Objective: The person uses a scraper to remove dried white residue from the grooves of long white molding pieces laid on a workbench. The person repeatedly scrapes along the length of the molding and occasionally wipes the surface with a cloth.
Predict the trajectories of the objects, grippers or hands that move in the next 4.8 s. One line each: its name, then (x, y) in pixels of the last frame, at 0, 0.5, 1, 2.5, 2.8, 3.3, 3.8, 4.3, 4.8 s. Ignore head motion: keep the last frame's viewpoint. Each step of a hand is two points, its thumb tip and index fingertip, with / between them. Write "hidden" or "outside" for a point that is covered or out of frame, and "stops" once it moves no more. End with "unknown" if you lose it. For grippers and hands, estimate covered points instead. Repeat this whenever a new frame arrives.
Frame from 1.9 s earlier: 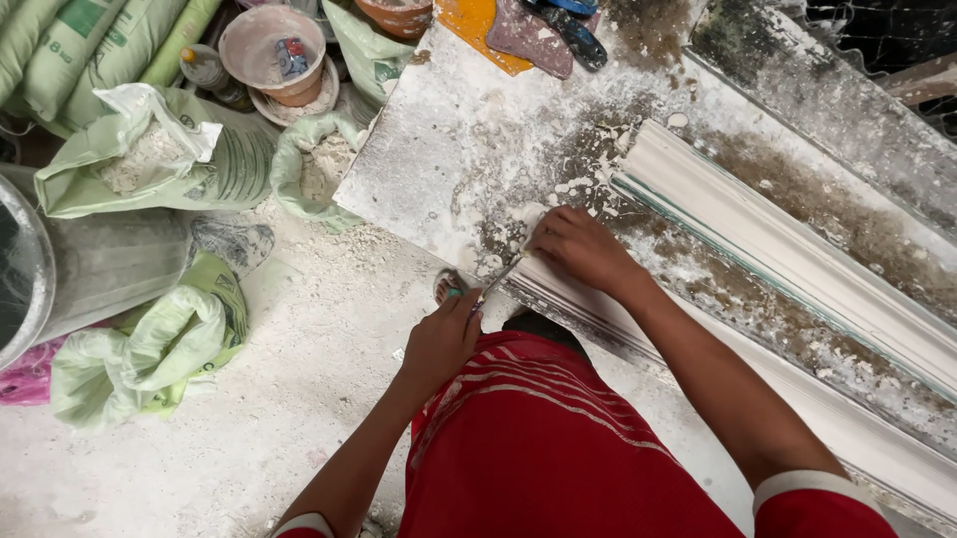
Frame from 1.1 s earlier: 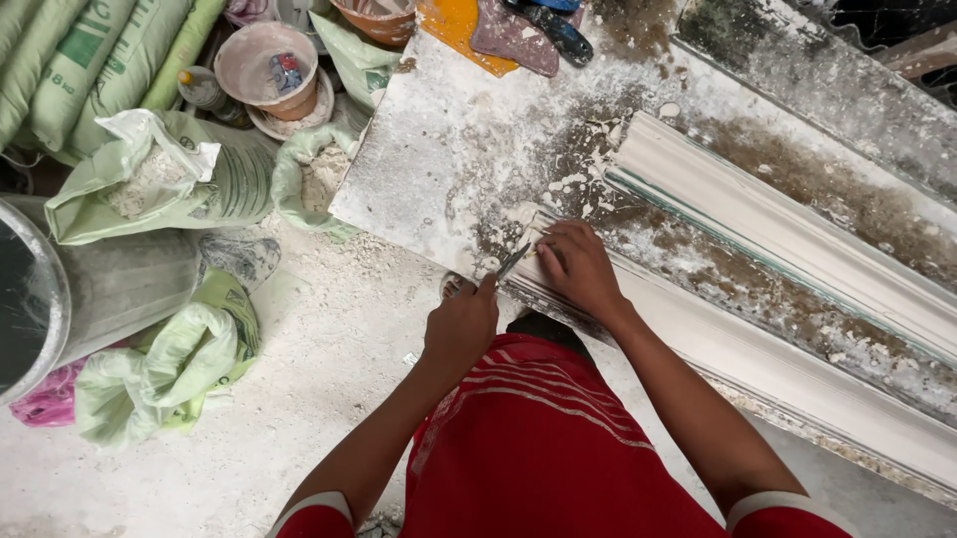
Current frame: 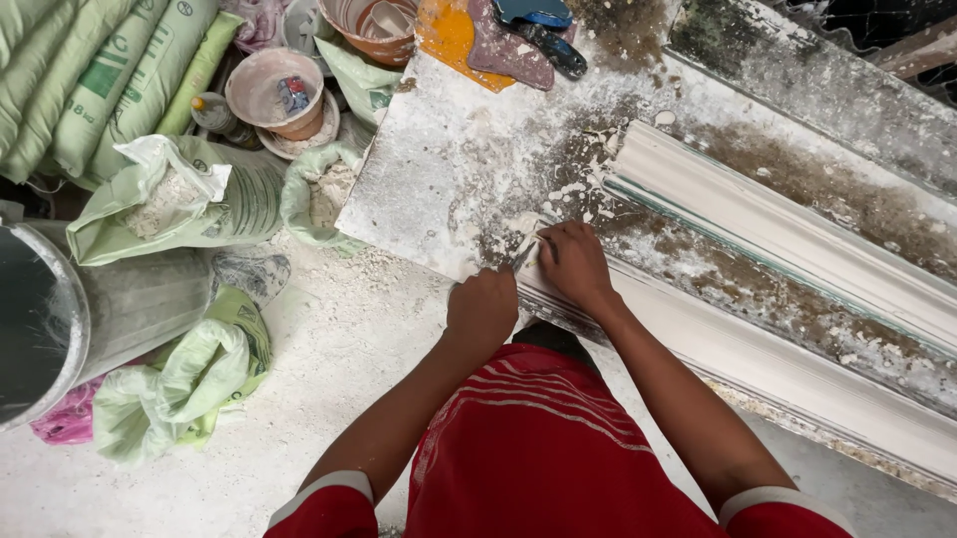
metal scraper with purple handle: (514, 265) (500, 274) (505, 263) (511, 222) (435, 185) (404, 188) (377, 203) (490, 156) (597, 195)
left hand: (503, 294)/(501, 286) (486, 293)/(482, 281) (491, 281)/(489, 275) (497, 241)/(491, 241) (439, 213)/(425, 179) (406, 198)/(417, 193) (406, 242)/(374, 211) (493, 201)/(473, 157) (589, 230)/(581, 208)
right hand: (544, 246)/(543, 238) (546, 244)/(547, 241) (548, 244)/(548, 241) (549, 251)/(552, 247) (542, 248)/(551, 251) (549, 244)/(548, 242) (553, 233)/(545, 236) (583, 239)/(581, 228) (679, 198)/(683, 179)

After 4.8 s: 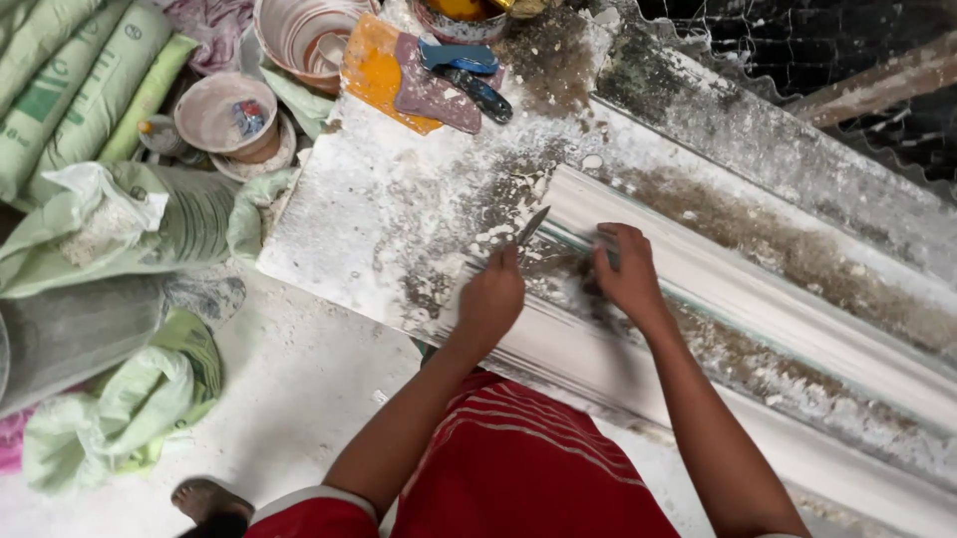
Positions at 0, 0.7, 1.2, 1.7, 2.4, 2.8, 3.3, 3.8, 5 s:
metal scraper with purple handle: (520, 239) (525, 226) (504, 236) (519, 226) (533, 204) (566, 181) (553, 179) hidden (503, 207)
left hand: (511, 274)/(505, 250) (519, 248)/(514, 252) (499, 267)/(491, 247) (503, 260)/(498, 235) (515, 228)/(514, 231) (575, 199)/(550, 207) (534, 213)/(531, 213) (561, 164)/(547, 168) (477, 239)/(498, 218)
right hand: (598, 249)/(604, 230) (555, 211)/(538, 184) (558, 217)/(541, 203) (555, 203)/(565, 201) (569, 208)/(572, 200) (572, 211)/(573, 183) stops

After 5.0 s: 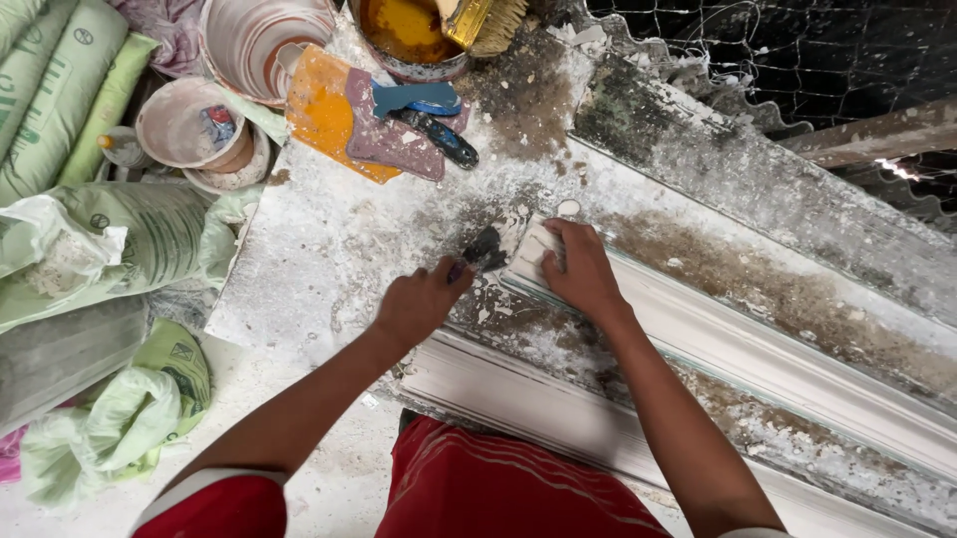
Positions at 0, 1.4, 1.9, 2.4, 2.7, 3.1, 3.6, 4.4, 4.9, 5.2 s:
metal scraper with purple handle: (474, 257) (318, 251) (275, 263) (309, 181) (271, 232) (253, 248) (227, 256) (529, 307) (506, 365) (508, 360)
left hand: (449, 292)/(470, 269) (328, 268)/(330, 260) (298, 290)/(271, 271) (299, 197)/(298, 192) (260, 245)/(255, 238) (238, 271)/(237, 267) (236, 284)/(207, 257) (534, 351)/(536, 311) (468, 383)/(466, 343) (480, 376)/(480, 344)
right hand: (551, 254)/(552, 224) (509, 295)/(514, 257) (503, 302)/(498, 269) (492, 313)/(484, 286) (496, 311)/(488, 287) (494, 312)/(485, 291) (506, 314)/(499, 293) (532, 383)/(555, 316) (525, 399)/(519, 363) (530, 394)/(519, 360)

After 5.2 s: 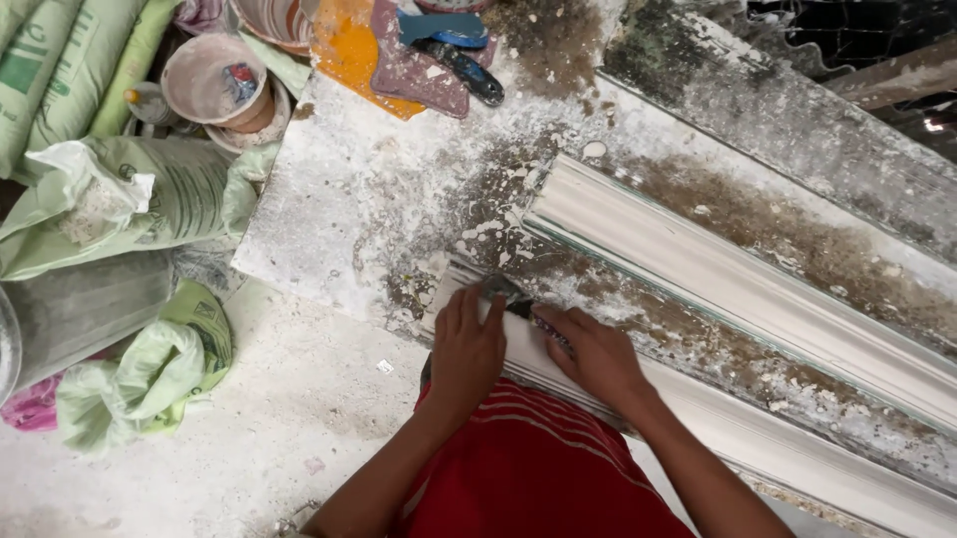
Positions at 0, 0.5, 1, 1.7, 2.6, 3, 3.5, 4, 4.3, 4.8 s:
metal scraper with purple handle: (525, 309) (607, 207) (634, 218) (578, 185) (296, 129) (437, 173) (546, 196) (574, 199) (564, 183) (630, 205)
left hand: (497, 324)/(497, 292) (575, 221)/(577, 187) (611, 223)/(599, 199) (544, 194)/(544, 183) (318, 157)/(305, 145) (428, 203)/(417, 177) (516, 196)/(538, 186) (536, 186)/(569, 187) (525, 171)/(562, 171) (608, 190)/(645, 196)
right hand: (547, 343)/(536, 309) (626, 229)/(623, 202) (654, 238)/(642, 211) (601, 208)/(588, 182) (529, 284)/(534, 241) (633, 328)/(646, 310) (703, 358)/(768, 368) (703, 365)/(784, 373) (711, 367)/(788, 375) (705, 364)/(780, 376)

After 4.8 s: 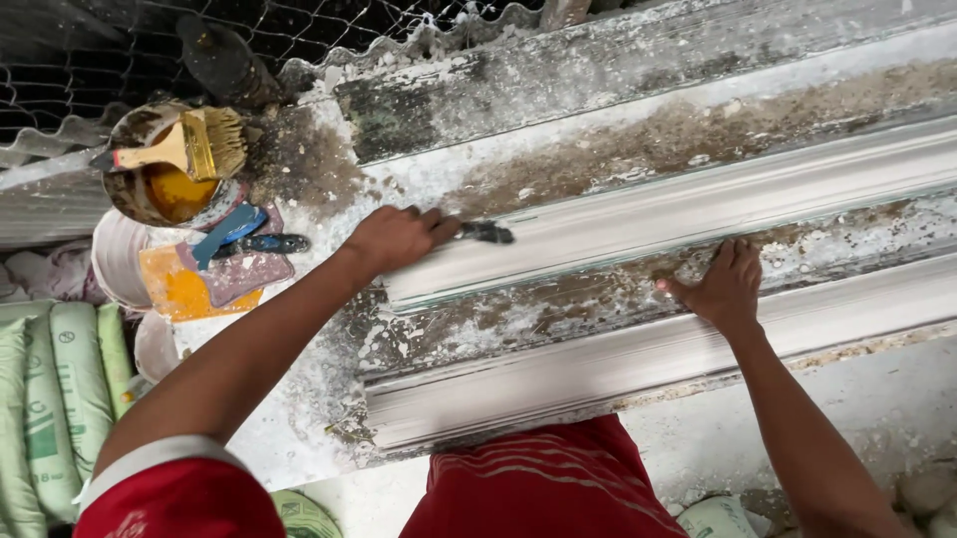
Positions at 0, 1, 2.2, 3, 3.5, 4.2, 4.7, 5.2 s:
metal scraper with purple handle: (462, 230) (880, 121) outside outside outside outside outside outside
left hand: (433, 236)/(468, 214) (851, 126)/(857, 119) outside outside outside outside outside outside
right hand: (660, 282)/(736, 239) (854, 269)/(883, 236) outside outside outside outside outside outside

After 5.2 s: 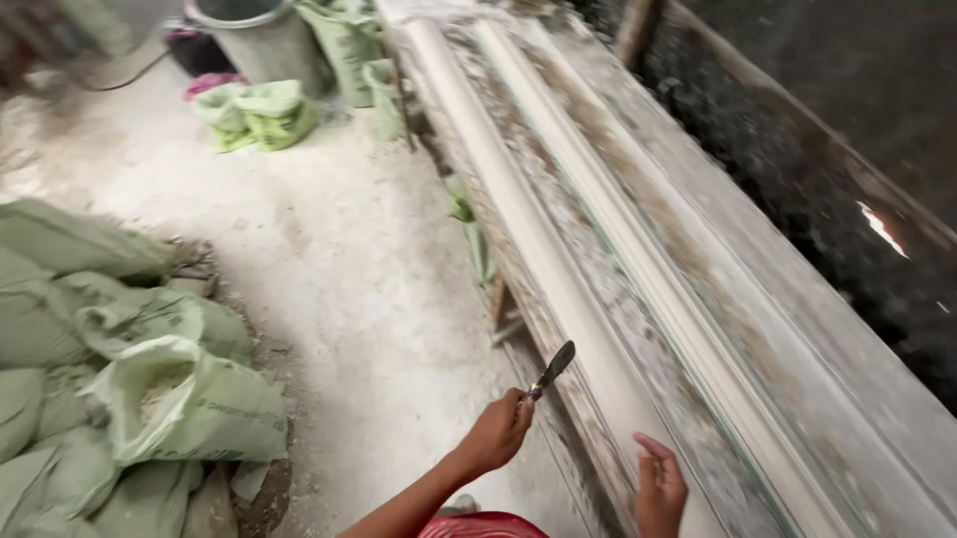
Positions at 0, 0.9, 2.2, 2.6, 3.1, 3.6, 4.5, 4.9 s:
metal scraper with purple handle: (538, 387) (345, 227) outside outside outside outside stops
left hand: (532, 400)/(529, 408) (343, 232)/(339, 241) outside outside outside outside stops
right hand: (642, 451)/(640, 438) (438, 179)/(435, 184) (518, 22)/(522, 27) (534, 9)/(538, 15) (544, 8)/(546, 17) (544, 7)/(554, 10) (543, 18)/(563, 17) (539, 10)/(558, 11)

